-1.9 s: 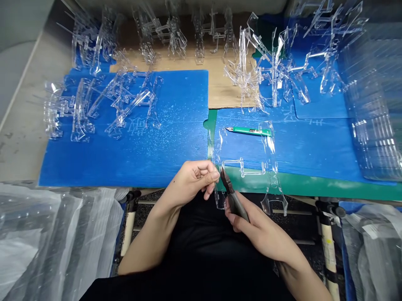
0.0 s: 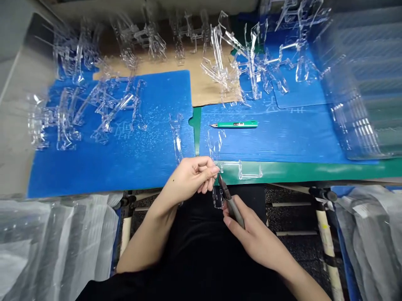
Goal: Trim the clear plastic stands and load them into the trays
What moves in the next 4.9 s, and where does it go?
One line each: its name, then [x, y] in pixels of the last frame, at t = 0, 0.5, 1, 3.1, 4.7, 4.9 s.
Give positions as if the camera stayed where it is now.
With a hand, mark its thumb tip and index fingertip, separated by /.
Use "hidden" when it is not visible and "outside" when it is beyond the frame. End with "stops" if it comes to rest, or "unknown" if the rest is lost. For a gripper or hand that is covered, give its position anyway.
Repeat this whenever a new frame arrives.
grey-handled cutting pliers: [230, 201] [228, 197] [233, 195] [326, 128] [313, 123] [313, 123]
green utility knife: [236, 125] [236, 125] [236, 125] [236, 125] [246, 191] [259, 182]
clear plastic stand: [217, 170] [212, 166] [222, 164] [220, 149] [218, 175] [216, 164]
left hand: [225, 166]/[212, 179] [221, 164]/[209, 176] [229, 163]/[218, 176] [176, 129]/[166, 139] [218, 144]/[220, 157] [216, 157]/[216, 166]
right hand: [222, 214]/[225, 216] [218, 209]/[220, 210] [226, 206]/[227, 210] [274, 121]/[293, 103] [218, 206]/[224, 209] [254, 188]/[243, 174]

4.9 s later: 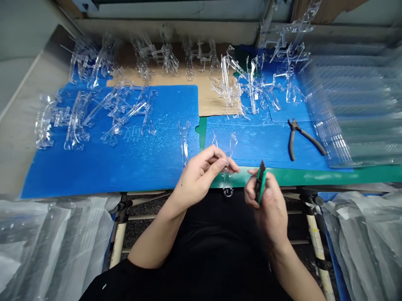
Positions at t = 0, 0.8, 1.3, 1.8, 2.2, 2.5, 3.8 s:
green utility knife: [260, 183] [262, 177] [251, 191] [251, 193] [258, 177] [252, 179] [253, 199]
clear plastic stand: [226, 166] [211, 173] [214, 181] [214, 181] [222, 186] [223, 186] [229, 193]
left hand: [229, 158]/[227, 166] [217, 176]/[226, 175] [220, 181]/[227, 182] [221, 183]/[230, 183] [225, 186]/[234, 188] [222, 182]/[233, 189] [230, 190]/[228, 200]
right hand: [259, 185]/[247, 175] [265, 178]/[255, 174] [253, 195]/[245, 178] [253, 198]/[244, 179] [257, 180]/[251, 166] [254, 188]/[245, 168] [257, 207]/[246, 192]

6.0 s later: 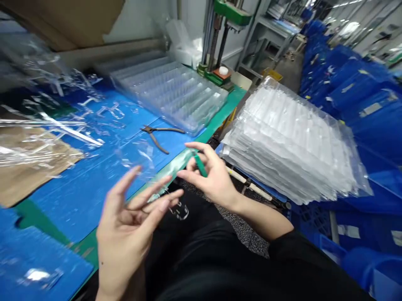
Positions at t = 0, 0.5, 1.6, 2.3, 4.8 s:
green utility knife: [200, 164] [166, 188] [128, 225] [139, 203] [204, 162]
clear plastic stand: [25, 273] [25, 273] [25, 273] [25, 273] [64, 226]
clear plastic stand: [160, 186] [98, 213] [59, 253] [81, 253] hidden
left hand: [165, 199]/[134, 169] [99, 214]/[81, 201] [78, 249]/[93, 238] [90, 252]/[107, 241] [38, 220]/[48, 217]
right hand: [173, 177]/[179, 152] [136, 203]/[142, 193] [135, 227]/[111, 218] [142, 208]/[127, 201] [204, 166]/[199, 164]

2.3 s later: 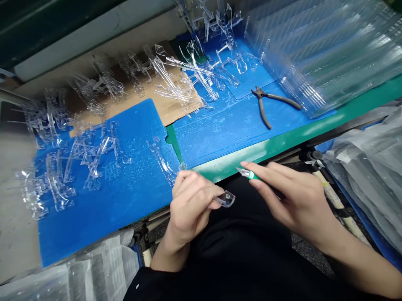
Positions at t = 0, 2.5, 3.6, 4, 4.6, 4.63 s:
green utility knife: [252, 176] [368, 172] [222, 179] [232, 163] [243, 176] [242, 176]
clear plastic stand: [163, 161] [180, 154] [189, 184] [195, 186] [206, 192] [206, 192]
left hand: [220, 200]/[223, 194] [188, 149]/[189, 149] [195, 182]/[196, 179] [203, 190]/[205, 187] [205, 195]/[211, 195] [205, 195]/[211, 194]
right hand: [253, 183]/[241, 168] [365, 179]/[347, 168] [225, 185]/[213, 173] [233, 168]/[223, 161] [208, 193]/[214, 199] [208, 193]/[214, 198]

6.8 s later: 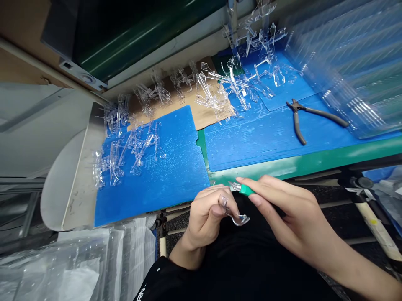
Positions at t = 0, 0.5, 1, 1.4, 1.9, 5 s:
green utility knife: [246, 191] [248, 206] [249, 206] [251, 189] [272, 194] [271, 129]
clear plastic stand: [231, 212] [229, 205] [230, 207] [230, 210] [236, 220] hidden
left hand: [218, 208]/[237, 218] [217, 199]/[235, 215] [219, 202]/[234, 217] [218, 203]/[236, 218] [224, 213]/[239, 230] unknown
right hand: [255, 198]/[236, 184] [256, 212]/[235, 193] [258, 214]/[234, 197] [258, 195]/[239, 184] [234, 202]/[236, 211] unknown

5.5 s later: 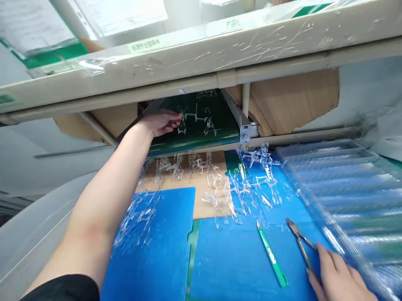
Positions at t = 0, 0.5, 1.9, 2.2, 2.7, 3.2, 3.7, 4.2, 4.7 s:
grey-handled cutting pliers: [305, 245] outside outside outside outside outside outside outside outside
clear plastic stand: [182, 121] [155, 289] outside outside outside [175, 279] stops
clear plastic stand: [210, 124] [212, 277] [221, 299] [224, 300] [226, 297] [218, 265] [226, 266] [199, 300] outside
clear plastic runner: [196, 115] [185, 270] outside outside [201, 290] [202, 269] [205, 264] [227, 290] outside
left hand: [182, 119]/[174, 128] [157, 289]/[159, 294] outside outside outside [193, 248]/[198, 243] [230, 256]/[227, 260] outside outside
right hand: [306, 259]/[308, 246] outside outside outside outside outside outside outside outside

